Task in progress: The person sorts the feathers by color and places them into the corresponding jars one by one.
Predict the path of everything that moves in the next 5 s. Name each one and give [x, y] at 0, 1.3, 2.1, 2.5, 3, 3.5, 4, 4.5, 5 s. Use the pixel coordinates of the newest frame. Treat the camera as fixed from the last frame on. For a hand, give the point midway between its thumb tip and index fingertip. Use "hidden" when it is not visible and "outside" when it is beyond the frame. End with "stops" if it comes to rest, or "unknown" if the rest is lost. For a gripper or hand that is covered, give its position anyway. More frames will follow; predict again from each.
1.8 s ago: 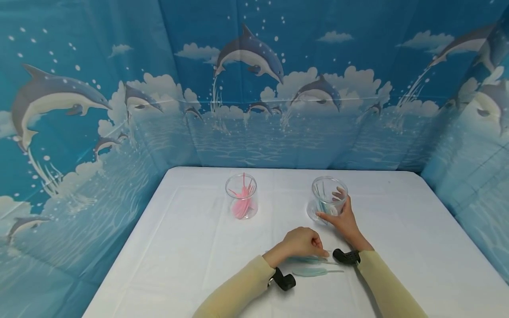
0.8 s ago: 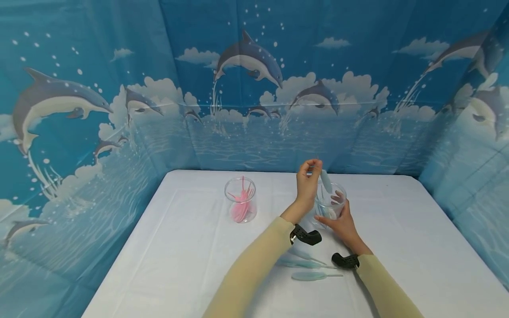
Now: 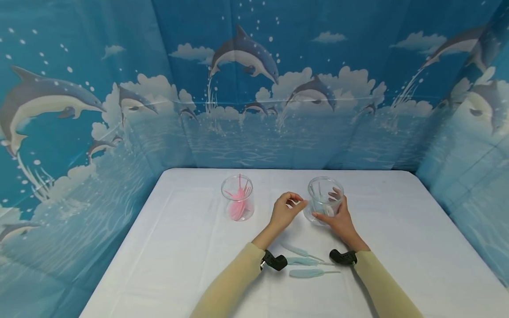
light blue feather: [298, 252] hidden hidden [318, 182] hidden hidden hidden hidden hidden
light blue feather: [284, 267] [284, 267] [284, 267] [284, 267] [284, 267] [284, 267] [278, 260] [272, 254] [273, 240]
left hand: [313, 202] [326, 261] [328, 215] [323, 163] [319, 171] [321, 222] [330, 262] [329, 261] [327, 249]

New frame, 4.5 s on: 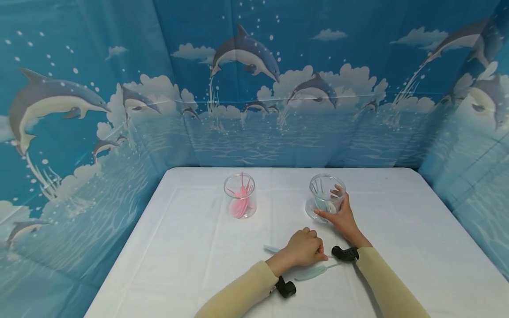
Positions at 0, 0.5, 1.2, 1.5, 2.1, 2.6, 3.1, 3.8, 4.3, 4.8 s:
light blue feather: [274, 250] [275, 236] [294, 244] [294, 244] [294, 244] hidden hidden [312, 190] [320, 182] hidden
left hand: [331, 258] [329, 246] [323, 155] [326, 157] [312, 179] [312, 247] [310, 248] [328, 176] [326, 164] [330, 197]

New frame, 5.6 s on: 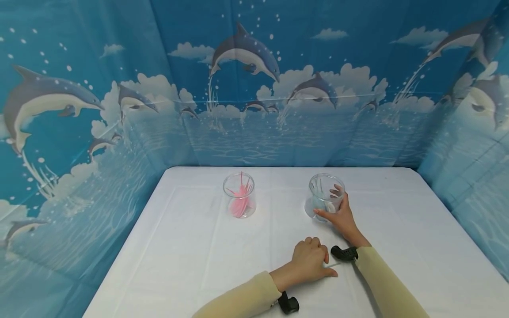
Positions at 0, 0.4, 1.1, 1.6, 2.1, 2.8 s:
left hand: [339, 270] [337, 268] [336, 265] [330, 258] [334, 173] [317, 171]

